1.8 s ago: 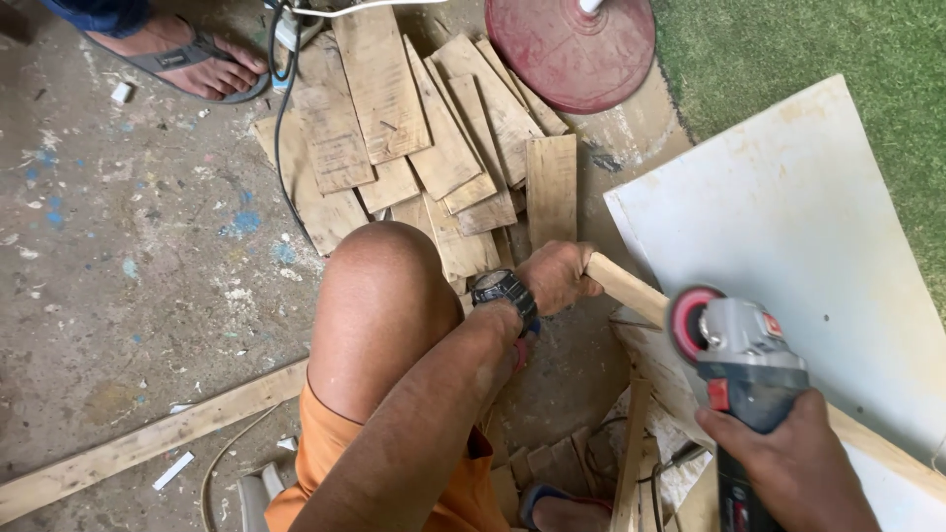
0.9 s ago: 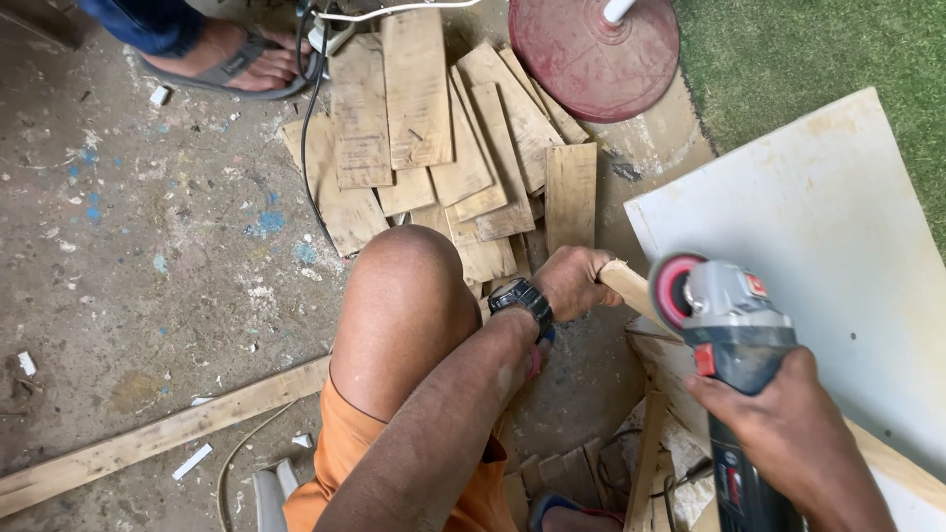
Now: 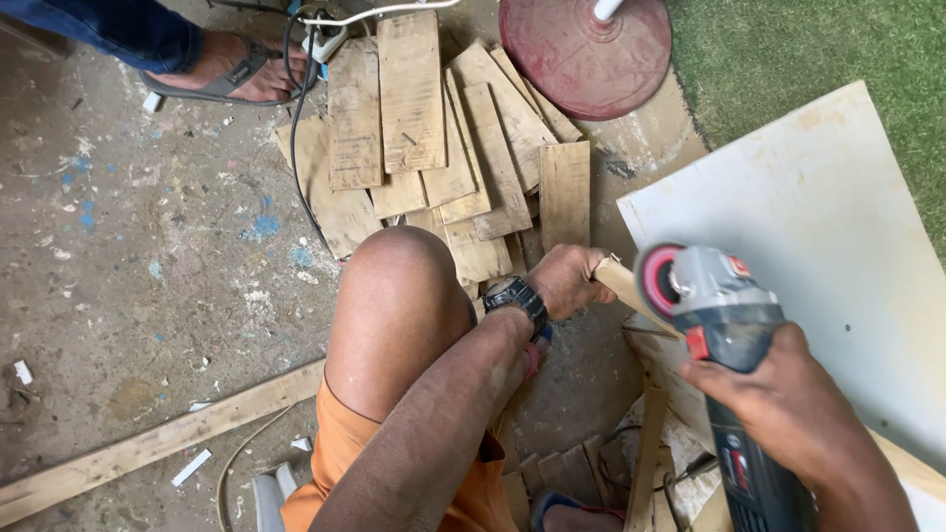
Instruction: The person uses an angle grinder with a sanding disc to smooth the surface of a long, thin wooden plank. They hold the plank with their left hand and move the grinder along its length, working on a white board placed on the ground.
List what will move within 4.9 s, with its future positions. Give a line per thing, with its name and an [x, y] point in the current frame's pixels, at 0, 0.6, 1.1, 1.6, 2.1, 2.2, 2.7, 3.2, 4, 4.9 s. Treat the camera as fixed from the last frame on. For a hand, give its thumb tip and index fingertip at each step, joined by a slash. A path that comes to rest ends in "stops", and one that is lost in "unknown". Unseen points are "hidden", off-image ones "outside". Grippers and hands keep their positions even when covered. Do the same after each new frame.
angle grinder with pink sanding disc: [736, 349] [808, 418] outside [855, 470] outside outside outside [920, 530] [943, 530] outside
long thin wooden plank: [835, 411] [901, 454] [888, 436] [897, 447] [914, 455] [912, 455] outside [908, 455] [870, 434] [856, 427]
left hand: [610, 300]/[616, 286] [609, 299]/[612, 287] [608, 302]/[613, 290] [602, 299]/[610, 289] [603, 300]/[617, 285] [614, 307]/[618, 292] [671, 345]/[656, 331] [600, 310]/[589, 301] [561, 304]/[554, 299] [546, 300]/[541, 294]
right hand: [680, 363]/[732, 340] [754, 427]/[771, 400] [892, 520]/[903, 526] [807, 475]/[853, 458] outside outside outside [877, 522]/outside [897, 527]/outside outside

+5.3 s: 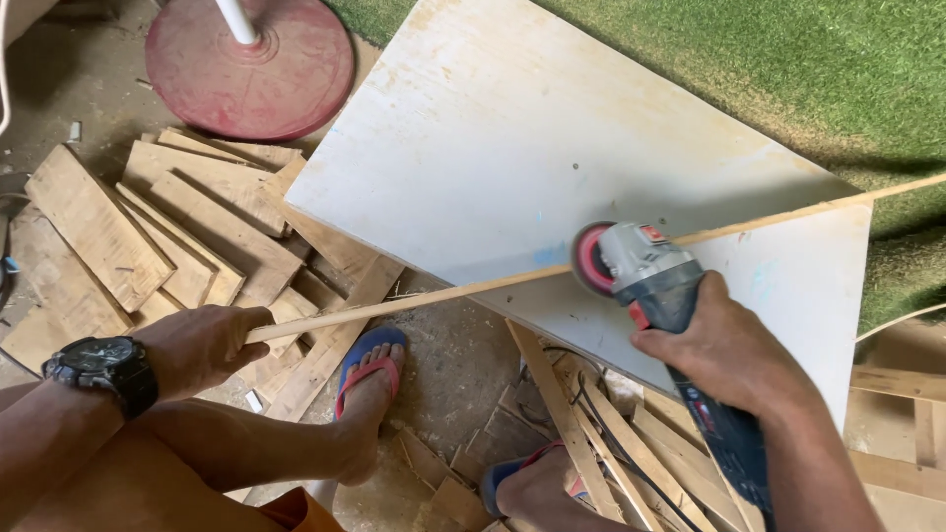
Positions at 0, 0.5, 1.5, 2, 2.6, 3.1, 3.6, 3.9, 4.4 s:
angle grinder with pink sanding disc: [677, 313] [805, 274] [788, 272] [688, 293] [609, 322] [837, 361] [904, 420] [858, 411] [742, 375]
long thin wooden plank: [613, 257] [606, 257] [614, 251] [591, 254] [610, 246] [616, 244] [604, 247] [601, 249] [524, 250]
left hand: [267, 351]/[264, 348] [254, 358]/[259, 348] [260, 354]/[258, 353] [269, 348]/[261, 343] [288, 334]/[283, 335] [363, 303]/[378, 302] [463, 275]/[485, 262] [519, 265]/[533, 257] [389, 300]/[372, 294]
right hand: [633, 338]/[686, 302] [754, 289]/[779, 257] [734, 294]/[748, 279] [645, 320]/[697, 294] [568, 350]/[625, 320] [778, 361]/[835, 360] [848, 411]/[886, 404] [806, 410]/[836, 382] [697, 381]/[748, 368]

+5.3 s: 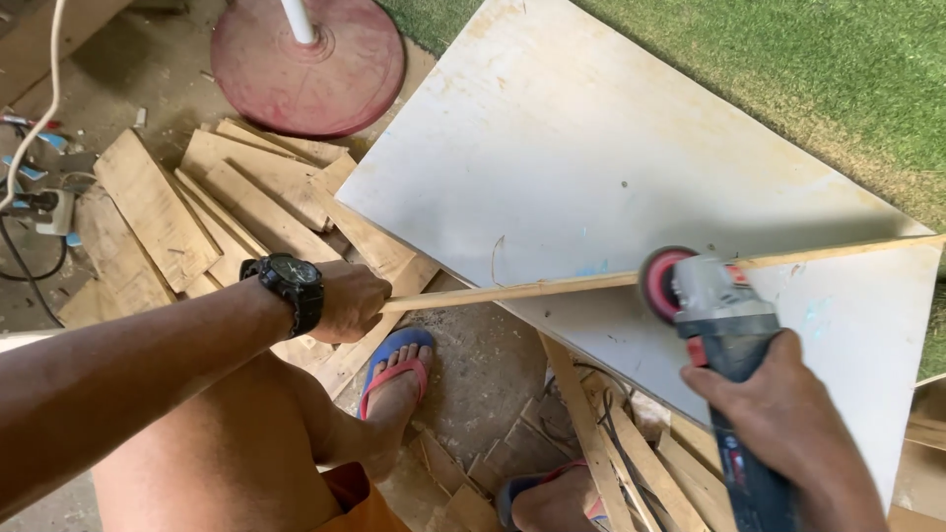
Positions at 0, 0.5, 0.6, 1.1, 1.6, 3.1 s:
angle grinder with pink sanding disc: [736, 358] [802, 338] [751, 343] [715, 329] [852, 310] [835, 309]
long thin wooden plank: [517, 291] [512, 288] [511, 287] [496, 292] [488, 297] [500, 289]
left hand: [385, 316]/[362, 314] [379, 316]/[353, 320] [376, 316]/[352, 320] [352, 319]/[340, 322] [349, 329]/[333, 324] [354, 321]/[336, 322]
right hand: [683, 371]/[743, 356] [744, 346]/[826, 343] [701, 358]/[770, 340] [663, 352]/[717, 323] [793, 317]/[816, 318] [775, 316]/[803, 320]

